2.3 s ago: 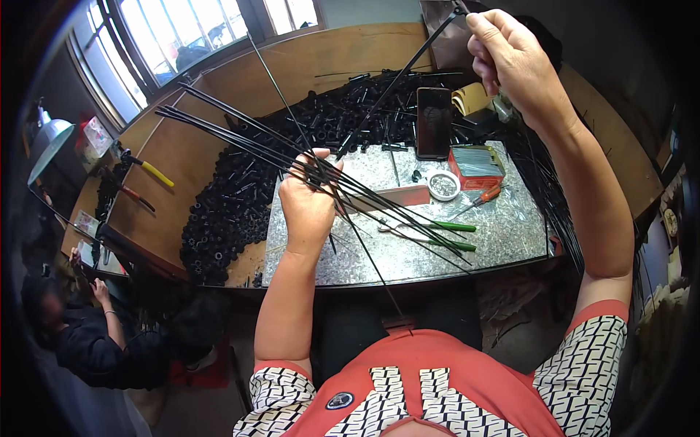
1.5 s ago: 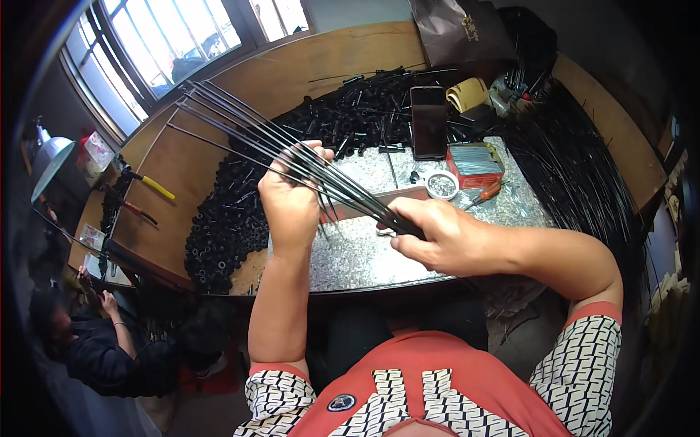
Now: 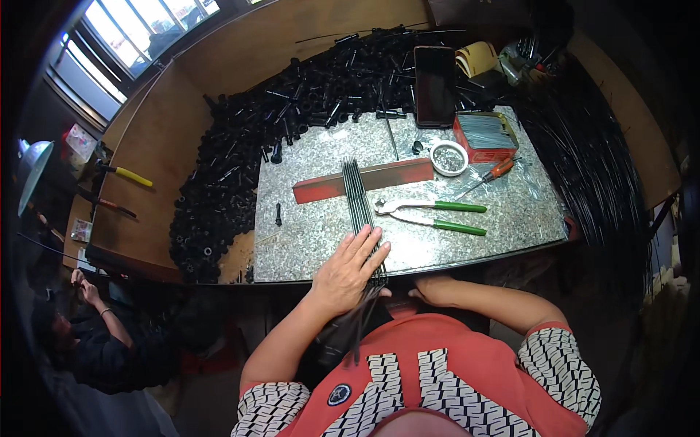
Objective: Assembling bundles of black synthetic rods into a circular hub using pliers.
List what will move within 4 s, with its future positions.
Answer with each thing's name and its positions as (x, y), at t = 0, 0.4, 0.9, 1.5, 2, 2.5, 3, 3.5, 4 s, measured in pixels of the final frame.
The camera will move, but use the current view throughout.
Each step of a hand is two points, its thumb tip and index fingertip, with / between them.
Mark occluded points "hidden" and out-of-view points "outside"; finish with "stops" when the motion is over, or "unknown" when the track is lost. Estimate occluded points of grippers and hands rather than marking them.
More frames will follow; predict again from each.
bundle of black rods: (364, 235) (379, 235) (376, 226) stops
green-handled pliers: (429, 215) (429, 212) (456, 203) (470, 205) stops
left hand: (388, 293)/(388, 244) (400, 287)/(401, 241) (400, 279)/(394, 224) (400, 283)/(393, 223) (399, 290)/(390, 226) (396, 283)/(387, 226) stops
right hand: (412, 297)/(416, 286) (444, 234)/(443, 209) (482, 210)/(478, 191) (494, 134)/(493, 132) (492, 123)/(492, 119) (405, 159)/(393, 149) (402, 159)/(397, 153) (398, 160)/(391, 153) (404, 159)/(397, 152)

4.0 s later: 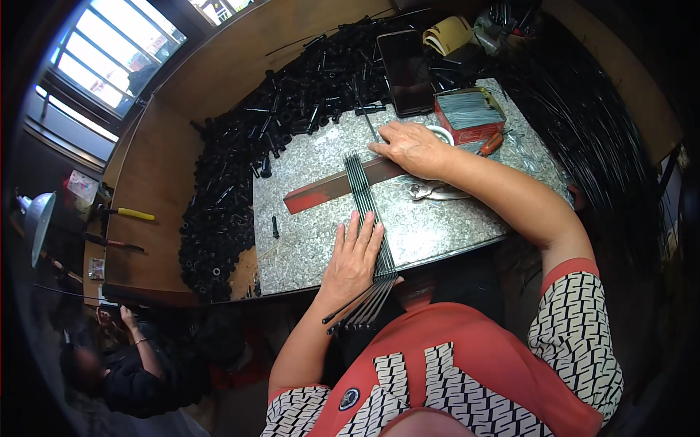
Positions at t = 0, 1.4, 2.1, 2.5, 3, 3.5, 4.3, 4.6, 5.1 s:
left hand: (398, 279)/(379, 224) (398, 279)/(381, 223) (400, 285)/(377, 220) (399, 286)/(380, 221) (381, 260)/(389, 224) stops
right hand: (388, 152)/(380, 147) (388, 149)/(385, 145) (382, 151)/(381, 146) (375, 154)/(375, 152) (458, 97)/(457, 97) (495, 103)/(492, 104) (387, 151)/(377, 143) (388, 150)/(377, 142) (387, 149)/(371, 142)

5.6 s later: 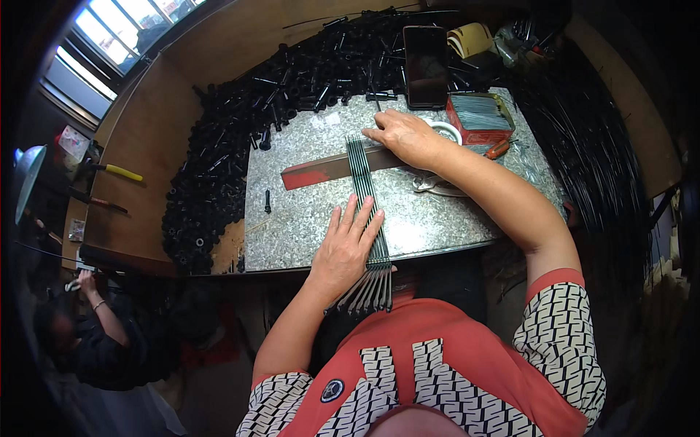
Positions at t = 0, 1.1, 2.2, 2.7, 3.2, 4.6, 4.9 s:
bundle of black rods: (369, 209) (366, 210) (368, 235) (367, 239) (367, 241) (371, 231) (372, 232)
thin silver wire: hidden hidden (392, 201) (376, 218) (377, 222) (384, 218) (372, 222)
left hand: (381, 250)/(381, 210) (388, 280)/(380, 213) (375, 231)/(375, 210) (381, 234)/(381, 212) (385, 241)/(384, 216) (383, 243)/(383, 215) (390, 253)/(384, 220)
right hand: (385, 139)/(366, 128) (478, 113)/(475, 112) (443, 204)/(414, 188) (430, 220)/(393, 206) (437, 223)/(390, 211) (425, 217)/(405, 202) (422, 223)/(393, 205)

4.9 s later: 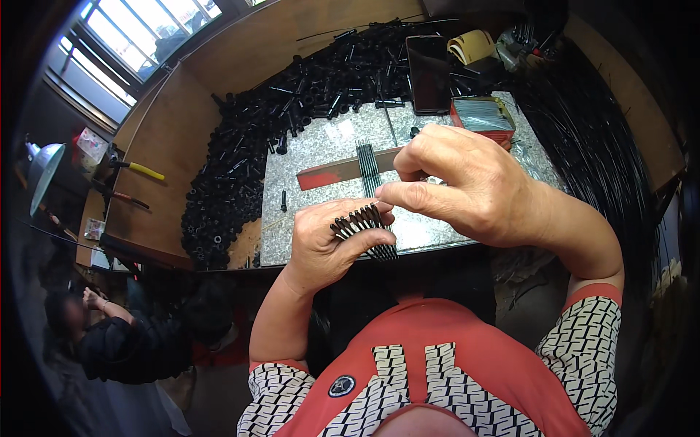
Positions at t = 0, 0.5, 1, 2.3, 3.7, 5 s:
bundle of black rods: (376, 219) (376, 219) (376, 219) (377, 224) (369, 202) (455, 173)
thin silver wire: (373, 203) (365, 206) hidden (343, 226) hidden (408, 161)
left hand: (393, 238)/(387, 208) (396, 244)/(382, 209) (365, 241)/(360, 194) (379, 238)/(374, 224) (365, 173)/(366, 178) (427, 291)/(433, 280)
right hand: (417, 205)/(390, 187) (414, 211)/(383, 189) (408, 214)/(380, 194) (398, 232)/(385, 204) unknown

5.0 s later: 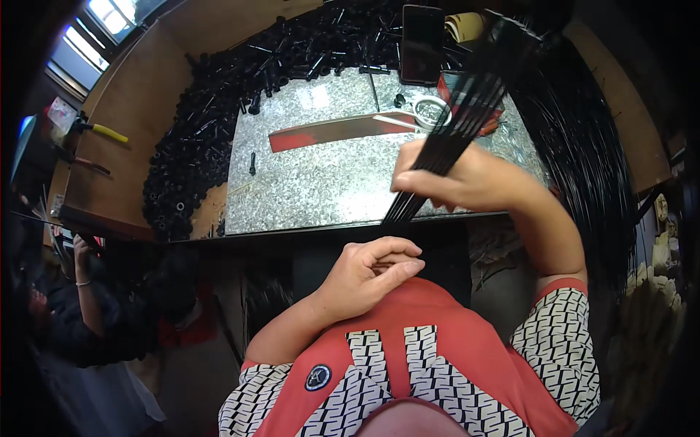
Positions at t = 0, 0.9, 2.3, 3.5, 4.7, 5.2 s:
bundle of black rods: (451, 140) (372, 186) (379, 221) stops
thin silver wire: (398, 121) (396, 192) hidden hidden hidden hidden
left hand: (408, 269)/(414, 257) (380, 242)/(377, 220) (230, 144)/(219, 149) (221, 150)/(211, 154) (188, 136)/(187, 136) (206, 147)/(225, 131)
right hand: (403, 175)/(405, 184) (358, 231)/(371, 229) (368, 195)/(367, 211) stops

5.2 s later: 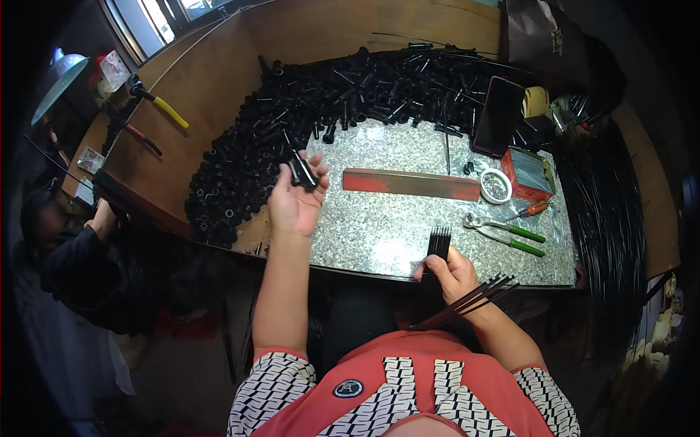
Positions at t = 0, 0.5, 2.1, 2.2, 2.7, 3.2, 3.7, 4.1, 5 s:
long black plastic hub sleeve: (299, 175) (342, 209) (394, 230) (393, 230) (389, 234) (385, 230) (387, 230) (389, 231) (388, 242)
short black plastic hub: (307, 172) (339, 191) (416, 213) (415, 214) (411, 220) (409, 211) (412, 214) (416, 216) (420, 222)
left hand: (283, 162)/(305, 153) (317, 177)/(343, 174) (416, 207)/(414, 196) (414, 207)/(413, 196) (411, 211)/(412, 199) (401, 204)/(405, 194) (407, 210)/(409, 196) (410, 213)/(413, 199) (409, 227)/(414, 215)

